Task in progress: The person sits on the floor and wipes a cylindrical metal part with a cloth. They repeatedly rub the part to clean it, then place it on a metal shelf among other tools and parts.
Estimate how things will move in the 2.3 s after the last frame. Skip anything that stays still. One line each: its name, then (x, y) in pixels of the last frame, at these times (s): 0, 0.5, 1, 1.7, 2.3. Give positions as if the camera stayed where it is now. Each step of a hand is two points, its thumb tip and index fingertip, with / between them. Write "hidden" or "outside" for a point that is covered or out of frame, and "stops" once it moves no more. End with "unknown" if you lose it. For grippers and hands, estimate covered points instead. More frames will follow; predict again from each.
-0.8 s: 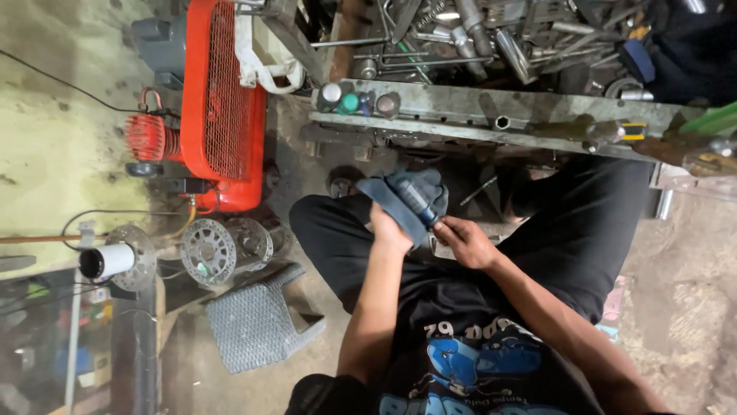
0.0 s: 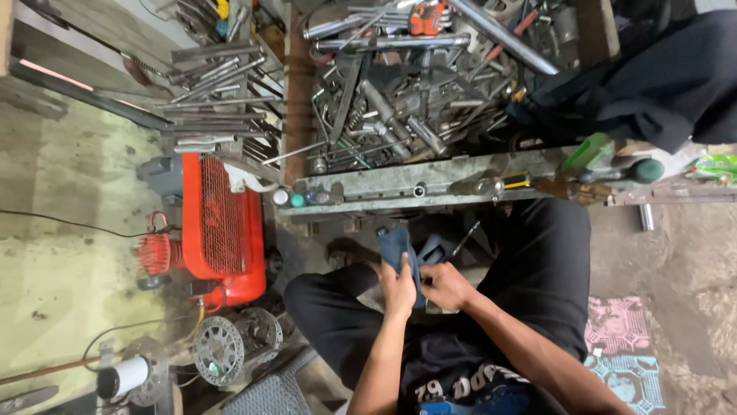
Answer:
blue-gray cloth: (398, 254) (416, 264) (411, 268) (391, 265) (394, 262)
dark cylindrical metal part: (421, 278) (426, 261) (426, 263) (418, 256) (418, 249)
left hand: (406, 254)/(395, 242) (420, 273)/(400, 266) (402, 263)/(394, 264) (389, 262)/(380, 280) (390, 266)/(380, 274)
right hand: (421, 281)/(419, 278) (418, 248)/(429, 256) (414, 251)/(428, 271) (422, 237)/(428, 245) (422, 232)/(428, 245)

